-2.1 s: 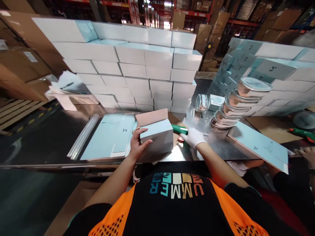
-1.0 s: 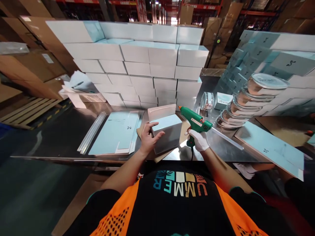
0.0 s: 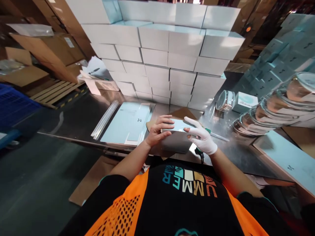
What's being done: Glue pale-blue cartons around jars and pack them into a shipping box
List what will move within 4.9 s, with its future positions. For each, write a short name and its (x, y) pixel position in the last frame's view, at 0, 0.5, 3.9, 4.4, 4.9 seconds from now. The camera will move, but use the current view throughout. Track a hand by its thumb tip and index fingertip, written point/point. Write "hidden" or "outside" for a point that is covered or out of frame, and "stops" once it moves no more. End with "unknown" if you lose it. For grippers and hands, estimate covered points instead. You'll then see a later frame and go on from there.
green hot glue gun: (201, 149) (201, 149) (230, 130) (206, 124) (199, 136)
pale-blue carton: (176, 134) (181, 119) (123, 15) stops
pale-blue carton: hidden hidden (168, 135) (178, 133) (177, 132)
left hand: (171, 134)/(172, 129) (166, 127)/(164, 121) (159, 124)/(155, 115) (178, 132)/(171, 121) (168, 123)/(163, 113)
right hand: (187, 136)/(184, 131) (200, 115)/(204, 103) (205, 141)/(208, 131) (199, 135)/(203, 136) (203, 124)/(202, 127)

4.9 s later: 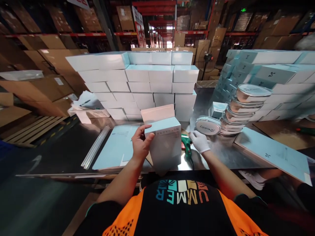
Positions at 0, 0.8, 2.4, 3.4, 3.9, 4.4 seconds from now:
green hot glue gun: (187, 142) (191, 156) (191, 156) hidden hidden (187, 145)
left hand: (154, 133)/(150, 126) (166, 149)/(170, 127) (158, 149)/(156, 141) (161, 139)/(155, 133) (164, 140)/(157, 134) (158, 138)/(156, 132)
right hand: (187, 130)/(187, 134) (170, 144)/(167, 121) (174, 137)/(174, 131) unknown

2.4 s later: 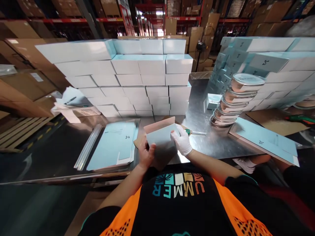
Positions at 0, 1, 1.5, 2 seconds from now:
green hot glue gun: (187, 131) hidden hidden (184, 139)
left hand: (154, 145)/(152, 136) (157, 134)/(151, 128) (160, 135)/(153, 129) (154, 134)/(151, 128)

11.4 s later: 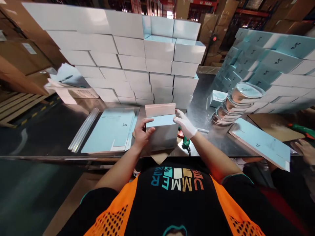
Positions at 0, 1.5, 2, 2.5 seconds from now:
pale-blue carton: (161, 130) (169, 15) (167, 21) (167, 21)
pale-blue carton: (111, 131) (115, 130) (159, 125) (170, 112)
left hand: (154, 127)/(152, 120) (105, 117)/(96, 116) unknown
right hand: (175, 118)/(173, 113) (194, 11)/(189, 31) (184, 111)/(176, 105) (189, 119)/(179, 110)

